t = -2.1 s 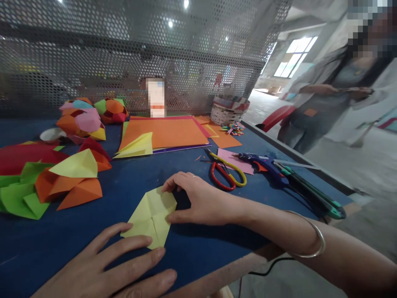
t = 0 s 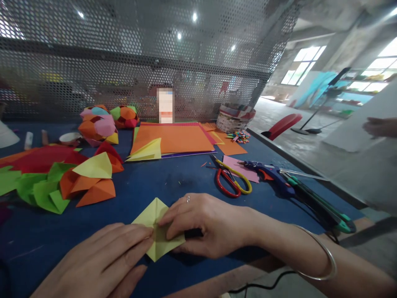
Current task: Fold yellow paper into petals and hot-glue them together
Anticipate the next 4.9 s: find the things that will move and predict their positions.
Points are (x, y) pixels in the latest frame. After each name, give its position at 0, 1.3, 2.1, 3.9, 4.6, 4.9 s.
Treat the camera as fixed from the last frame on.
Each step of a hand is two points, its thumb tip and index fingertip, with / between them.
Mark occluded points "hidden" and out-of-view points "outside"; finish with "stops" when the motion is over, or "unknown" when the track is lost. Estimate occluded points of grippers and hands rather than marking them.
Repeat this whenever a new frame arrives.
left hand: (132, 265)/(150, 245) (138, 279)/(156, 256) (150, 282)/(167, 255) unknown
right hand: (174, 251)/(170, 253) (157, 230)/(164, 225) (159, 238)/(164, 222) (164, 248)/(168, 207) (179, 222)/(167, 207) (167, 232)/(174, 216)

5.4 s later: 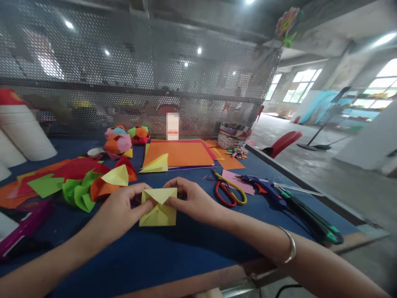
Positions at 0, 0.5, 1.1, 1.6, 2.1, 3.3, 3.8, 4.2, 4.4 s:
folded yellow paper square: (158, 207) (150, 189) (161, 193) (157, 193) (157, 199) (164, 182) stops
left hand: (160, 202)/(157, 201) (156, 189)/(152, 186) (156, 185)/(150, 192) (160, 190)/(155, 197) (159, 190)/(157, 186) (159, 190)/(150, 177) (159, 192)/(149, 175) (155, 186)/(148, 175) (153, 186)/(144, 176)
right hand: (162, 206)/(162, 196) (154, 194)/(157, 194) (163, 194)/(171, 203) (163, 200)/(177, 207) (163, 203)/(180, 208) (166, 192)/(169, 195) (167, 190)/(170, 193) stops

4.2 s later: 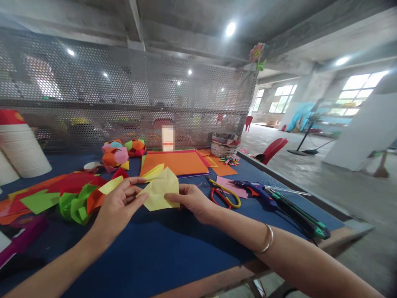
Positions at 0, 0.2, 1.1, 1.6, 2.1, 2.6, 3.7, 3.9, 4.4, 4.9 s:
folded yellow paper square: (161, 190) (162, 190) (163, 191) (162, 193) (161, 194) (162, 195) (163, 195) (163, 195) (162, 196) (163, 200)
left hand: (153, 192)/(146, 183) (150, 192)/(142, 185) (153, 199)/(155, 191) (152, 198)/(154, 189) (152, 197)/(153, 185) (153, 200)/(154, 199) (152, 200)/(156, 195) (153, 200)/(154, 200) (152, 203)/(154, 207) (153, 204)/(156, 210)
right hand: (163, 197)/(164, 198) (163, 198)/(164, 199) (163, 200)/(167, 198) (162, 201)/(164, 198) (161, 204)/(164, 199) (162, 205)/(162, 201) (166, 203)/(168, 204) (166, 203)/(167, 201) (164, 200)/(164, 205) (164, 204)/(168, 209)

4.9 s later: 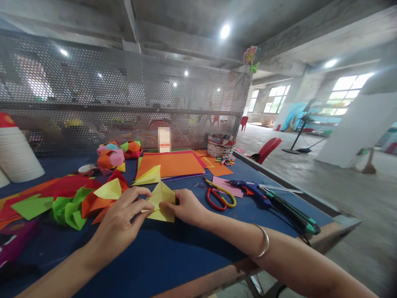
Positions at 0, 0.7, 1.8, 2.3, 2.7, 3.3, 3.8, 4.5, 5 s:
left hand: (149, 206)/(152, 212) (149, 206)/(150, 212) (153, 211)/(154, 213) (164, 210)/(158, 215) (162, 207)/(159, 219) (163, 210)/(156, 222) unknown
right hand: (160, 205)/(164, 210) (164, 208)/(168, 212) (170, 206)/(163, 202) (157, 205)/(159, 205) unknown

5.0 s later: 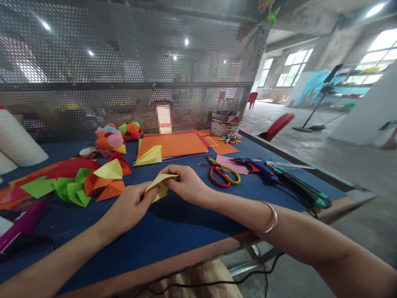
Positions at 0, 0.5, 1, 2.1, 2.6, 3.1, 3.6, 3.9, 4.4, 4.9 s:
folded yellow paper square: (160, 184) (161, 182) (154, 179) (153, 180) (153, 181) (144, 184) (148, 187) (149, 187) (152, 182) (151, 183)
left hand: (162, 191)/(154, 201) (160, 193)/(156, 200) (161, 186)/(146, 202) (166, 191)/(157, 199) (164, 187)/(155, 189) (155, 186)/(152, 185) (159, 192)/(156, 186) (159, 191)/(157, 187) (165, 189)/(160, 183) (162, 188)/(159, 184)
right hand: (166, 181)/(158, 182) (166, 179)/(157, 180) (158, 180)/(158, 186) (163, 176)/(169, 186) (160, 185)/(169, 191) (160, 191)/(151, 189) (156, 189)/(158, 191) (160, 189)/(159, 191) (163, 185)/(164, 188) (161, 185)/(158, 180)

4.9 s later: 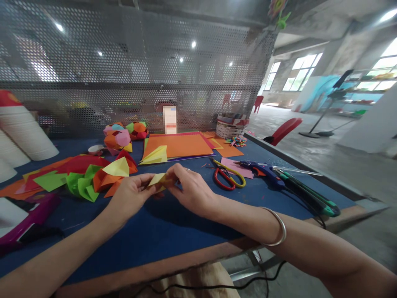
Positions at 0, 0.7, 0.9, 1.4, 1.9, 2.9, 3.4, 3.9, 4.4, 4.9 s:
folded yellow paper square: (158, 181) (160, 179) (160, 180) (161, 175) (161, 175) (160, 178) (163, 185) (164, 178) stops
left hand: (169, 188)/(166, 183) (172, 187)/(164, 193) (172, 189)/(160, 196) (162, 183)/(158, 190) (163, 180)/(155, 191) (164, 181)/(160, 193) (164, 185)/(162, 191) (165, 179)/(161, 184) (164, 175)/(160, 181) (165, 179)/(161, 184)
right hand: (167, 184)/(165, 179) (168, 180)/(177, 189) (167, 181)/(177, 189) (166, 179)/(177, 186) (165, 181)/(176, 189) (165, 183)/(168, 194) (168, 185)/(171, 193) (169, 181)/(171, 189) (169, 179)/(166, 183) (171, 181)/(172, 187)

